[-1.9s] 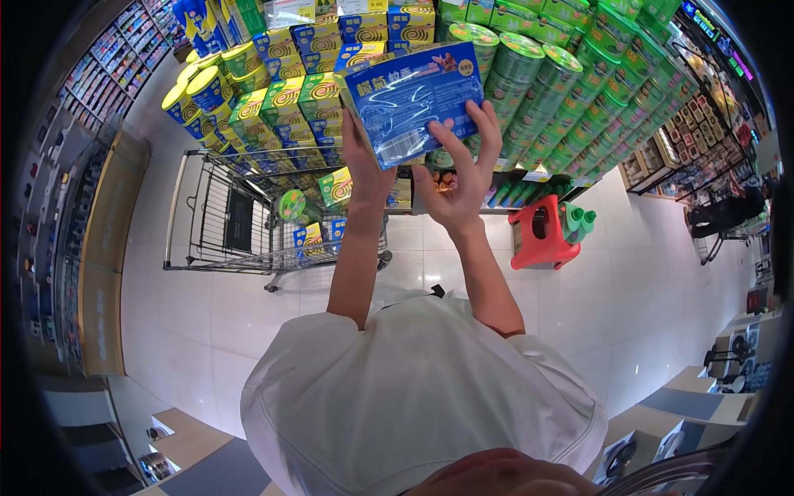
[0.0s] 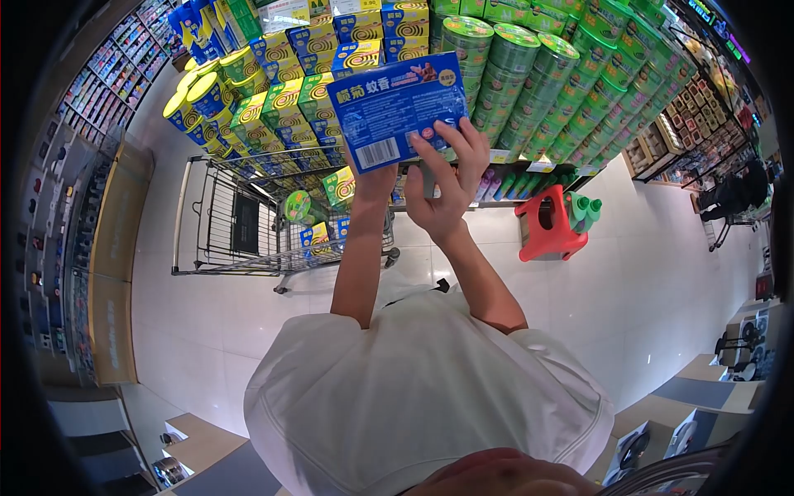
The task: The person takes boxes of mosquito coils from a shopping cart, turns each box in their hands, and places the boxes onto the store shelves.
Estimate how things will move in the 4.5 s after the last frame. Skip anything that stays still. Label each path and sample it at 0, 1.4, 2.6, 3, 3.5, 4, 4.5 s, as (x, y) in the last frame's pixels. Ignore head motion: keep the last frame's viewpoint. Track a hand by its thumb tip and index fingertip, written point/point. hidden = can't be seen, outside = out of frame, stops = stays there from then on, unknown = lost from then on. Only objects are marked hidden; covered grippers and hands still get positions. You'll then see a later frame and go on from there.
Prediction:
blue and yellow mosquito coil box: (399, 112) (418, 97) (407, 75) (403, 60) (404, 51) stops
left hand: (379, 127)/(382, 110) (388, 122)/(368, 90) (393, 105)/(378, 76) (390, 86)/(378, 63) (377, 65)/(372, 54) (359, 62)/(338, 57) (361, 64)/(338, 58)
right hand: (414, 169)/(412, 141) (464, 101)/(460, 104) (412, 111)/(438, 93) (409, 93)/(431, 77) (412, 79)/(433, 63) stops

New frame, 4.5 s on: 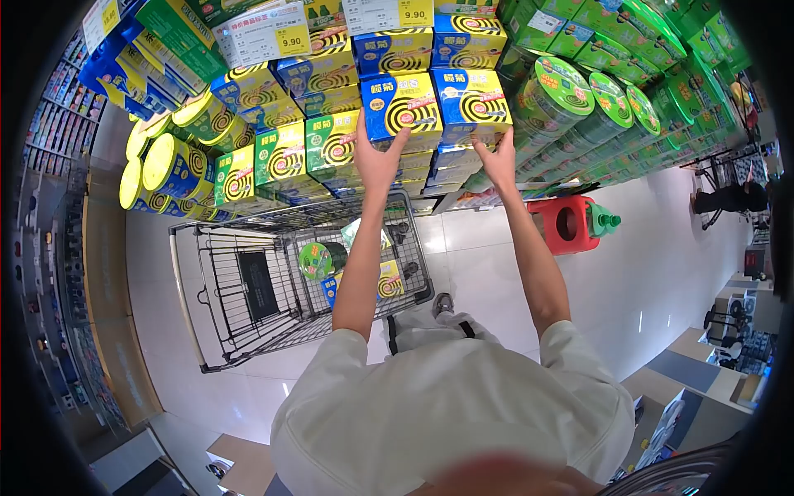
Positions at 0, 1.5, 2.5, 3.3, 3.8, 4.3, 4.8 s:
blue and yellow mosquito coil box: (471, 107) (469, 90) stops
green and yellow mosquito coil box: (365, 236) (365, 236) (366, 243) (464, 255) (612, 333) (621, 366) (627, 375)
left hand: (409, 130)/(365, 109) (360, 264)/(348, 259) (368, 277)/(349, 254) (444, 319)/(409, 287) (539, 378)/(553, 393) (547, 411)/(556, 424) (542, 418)/(553, 447)
right hand: (473, 140)/(494, 123) (386, 252)/(401, 231) (386, 261)/(387, 235) (504, 310)/(527, 264) (616, 387)/(653, 333) (613, 411)/(651, 359) (615, 424)/(655, 354)

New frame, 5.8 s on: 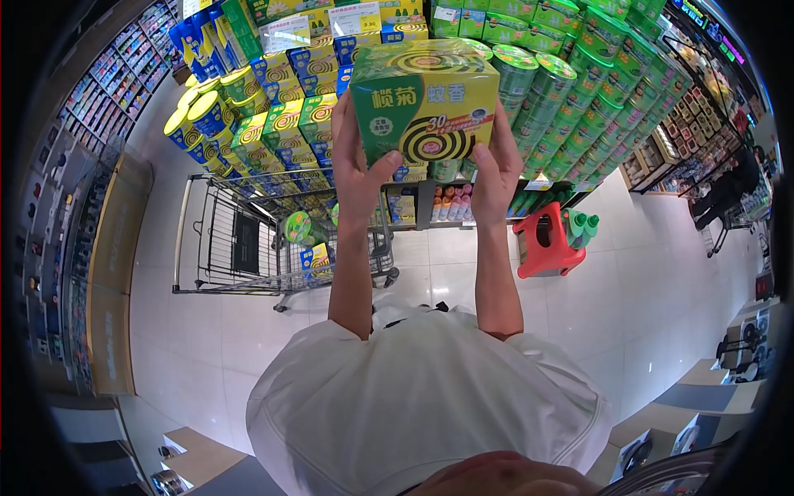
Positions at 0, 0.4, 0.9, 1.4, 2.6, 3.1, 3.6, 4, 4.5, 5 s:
green and yellow mosquito coil box: (426, 103) (421, 105) (420, 110) (434, 113) (452, 134) (453, 118) (412, 109) (391, 116) (385, 126) (390, 122)
left hand: (398, 154)/(365, 90) (395, 158)/(360, 92) (394, 163)/(361, 98) (417, 167)/(363, 95) (470, 194)/(472, 168) (448, 177)/(423, 121) (382, 152)/(351, 114) (328, 148)/(343, 121) (321, 159)/(346, 133) (326, 154)/(349, 129)
right hand: (476, 146)/(491, 97) (473, 145)/(490, 99) (473, 144)/(489, 101) (493, 137)/(499, 106) (508, 142)/(489, 122) (520, 131)/(508, 108) (474, 139)/(482, 102) (398, 195)/(387, 155) (371, 228)/(349, 203) (393, 215)/(380, 178)

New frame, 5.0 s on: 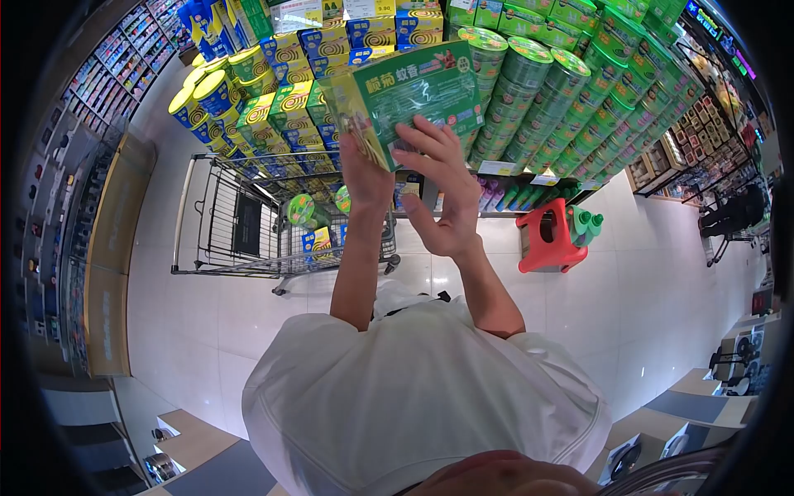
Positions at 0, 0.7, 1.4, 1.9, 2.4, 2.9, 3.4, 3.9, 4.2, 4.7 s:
green and yellow mosquito coil box: (407, 103) (402, 99) (405, 102) (379, 100) (338, 99) (338, 95) (304, 92) (281, 89) (280, 84) (279, 79)
right hand: (406, 197)/(395, 158) (700, 378)/(687, 338) (500, 314)/(575, 280) (363, 222)/(350, 204) (373, 178)/(367, 132) (356, 127)/(389, 75) (320, 117)/(337, 82) (293, 112)/(309, 87) (291, 107)/(307, 83) (287, 102)/(305, 78)

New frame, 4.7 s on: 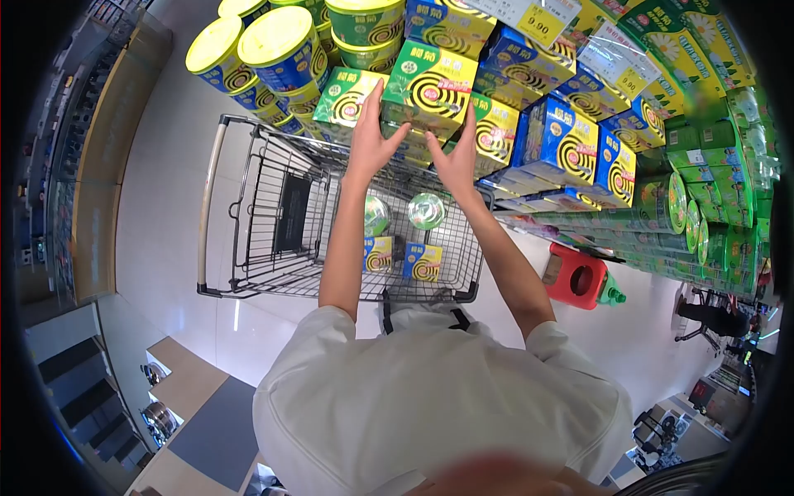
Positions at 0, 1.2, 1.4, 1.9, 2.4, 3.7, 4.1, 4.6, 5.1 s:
blue and yellow mosquito coil box: (422, 263) (424, 262) (423, 260) (423, 258) (427, 258) (452, 258) (465, 266) (546, 305) (633, 409)
left hand: (407, 124)/(380, 82) (412, 268)/(398, 264) (422, 268)/(411, 264) (421, 269)/(413, 264) (420, 270)/(415, 266) (438, 269)/(436, 255) (446, 277)/(443, 251) (506, 332)/(509, 295) (580, 420)/(600, 423)
right hand: (429, 135)/(470, 104) (426, 264)/(441, 267) (427, 265)/(441, 268) (427, 263)/(429, 263) (432, 265)/(431, 264) (457, 268)/(454, 257) (473, 279)/(471, 267) (552, 319)/(567, 297) (623, 417)/(648, 393)

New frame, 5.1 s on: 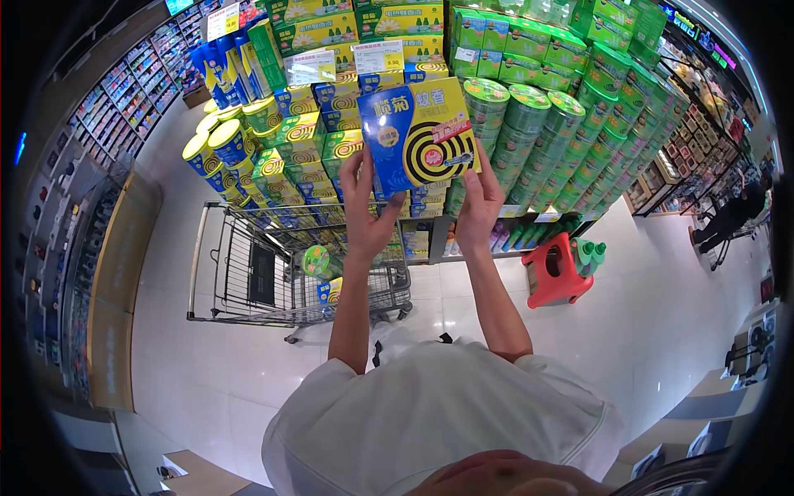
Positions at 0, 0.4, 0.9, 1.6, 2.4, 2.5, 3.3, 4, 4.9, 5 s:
blue and yellow mosquito coil box: (419, 134) (466, 144) (503, 147) (492, 151) (484, 181) (485, 181) (486, 182) (407, 176) (319, 147) (320, 147)
left hand: (403, 192)/(370, 147) (436, 203)/(408, 155) (463, 201)/(443, 151) (453, 205)/(429, 156) (442, 188)/(424, 152) (444, 188)/(427, 154) (450, 189)/(431, 155) (378, 192)/(358, 164) (308, 172)/(298, 147) (310, 172)/(300, 148)
right hand: (467, 171)/(475, 142) (516, 196)/(523, 158) (542, 208)/(554, 173) (535, 211)/(546, 176) (527, 200)/(536, 169) (528, 199)/(537, 170) (524, 198)/(535, 171) (435, 186)/(448, 156) (334, 164)/(339, 137) (334, 163)/(339, 137)

